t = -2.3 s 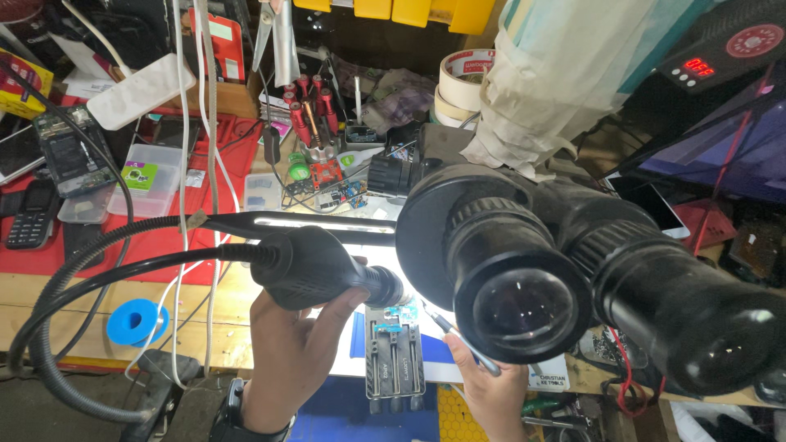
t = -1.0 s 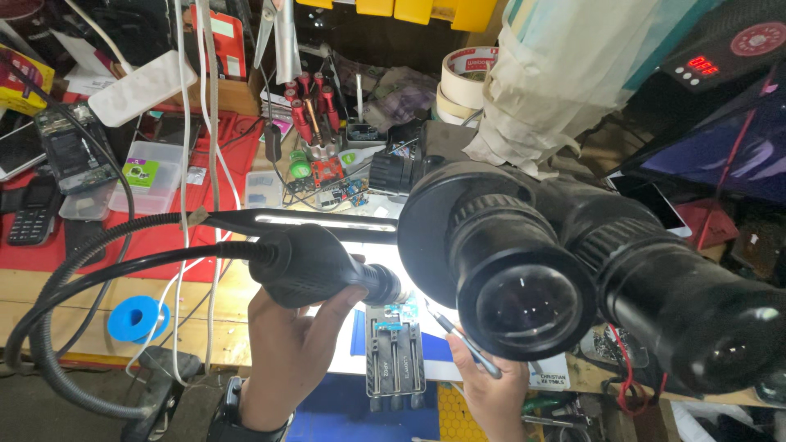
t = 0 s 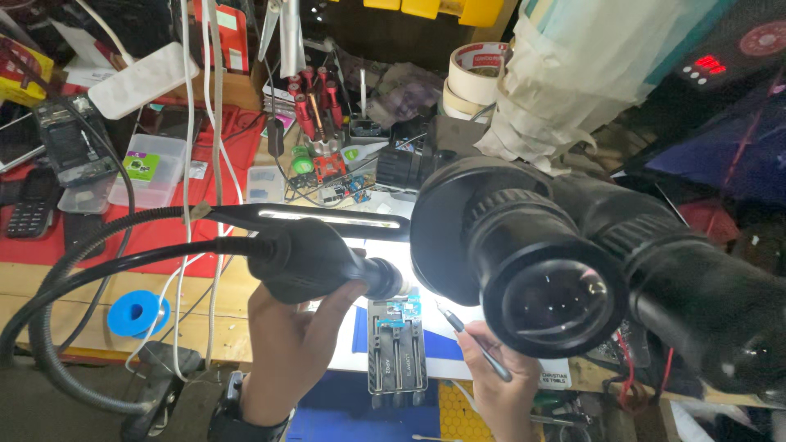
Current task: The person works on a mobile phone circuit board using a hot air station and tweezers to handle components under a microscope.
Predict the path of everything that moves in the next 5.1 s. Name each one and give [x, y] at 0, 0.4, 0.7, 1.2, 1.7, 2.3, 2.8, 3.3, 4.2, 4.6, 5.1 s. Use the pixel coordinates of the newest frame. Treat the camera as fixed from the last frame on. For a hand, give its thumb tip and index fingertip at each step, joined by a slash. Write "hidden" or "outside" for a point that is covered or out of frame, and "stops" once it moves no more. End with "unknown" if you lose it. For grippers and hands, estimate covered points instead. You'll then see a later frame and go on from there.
slim gray metal precision tool: [474, 343] [472, 339] [468, 336] [467, 333] [466, 333] [463, 333] stops
right hand: [464, 339]/[468, 328] [460, 339]/[463, 326] [456, 335]/[460, 321] [455, 335]/[459, 322] [454, 334]/[459, 321] [453, 336]/[455, 323] stops

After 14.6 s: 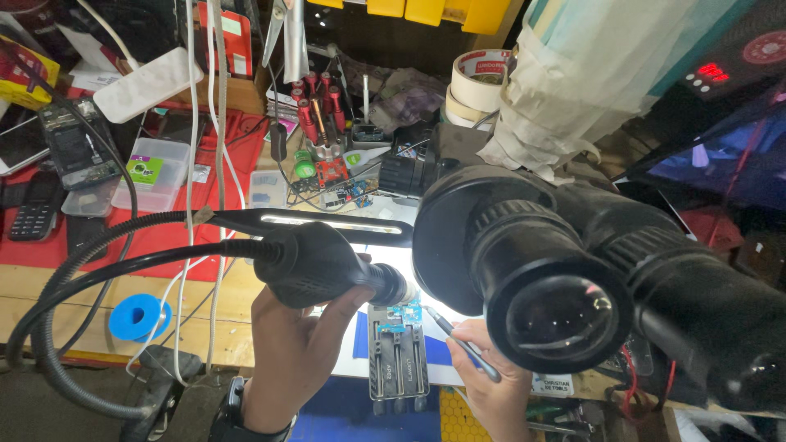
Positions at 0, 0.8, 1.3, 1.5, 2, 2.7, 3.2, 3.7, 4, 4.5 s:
slim gray metal precision tool: [462, 343] [470, 343] hidden hidden hidden hidden hidden [449, 320] stops
right hand: [449, 344]/[456, 333] [457, 340]/[464, 331] [467, 331]/[467, 324] [469, 334]/[471, 319] [464, 331]/[460, 328] [463, 326]/[462, 324] [458, 330]/[462, 326] [455, 335]/[463, 327] stops

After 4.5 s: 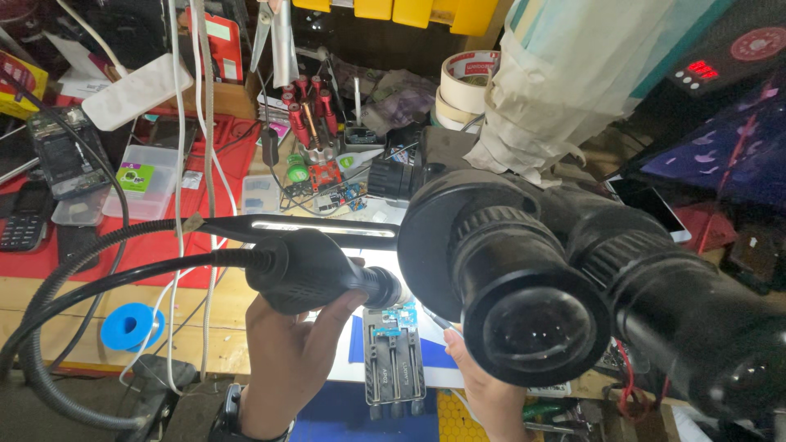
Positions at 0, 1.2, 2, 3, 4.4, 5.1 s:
slim gray metal precision tool: [443, 323] [443, 323] [457, 333] hidden [445, 325] [468, 340]
right hand: [447, 339]/[455, 329] [448, 338]/[455, 331] [449, 335]/[453, 327] [454, 353]/[469, 331] [447, 342]/[455, 328] [462, 342]/[471, 332]

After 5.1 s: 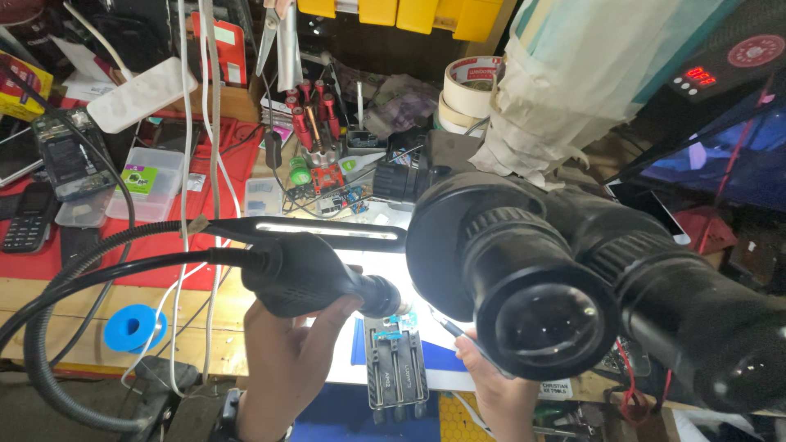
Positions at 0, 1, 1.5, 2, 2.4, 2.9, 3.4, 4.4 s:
black hot air gun: [311, 279] [295, 250] [289, 255] stops
slim gray metal precision tool: [467, 341] [469, 346] [456, 346] [457, 345] [454, 343] [448, 345] [437, 350] [436, 351]
left hand: [350, 301]/[345, 280] [331, 270]/[323, 254] [332, 274]/[322, 255] [333, 277]/[325, 258] stops
right hand: [461, 344]/[470, 334] [457, 347]/[460, 336] [444, 341]/[452, 331] [443, 341]/[451, 333] [441, 340]/[449, 331] [435, 340]/[445, 333] [424, 345]/[433, 336] [422, 345]/[435, 337]

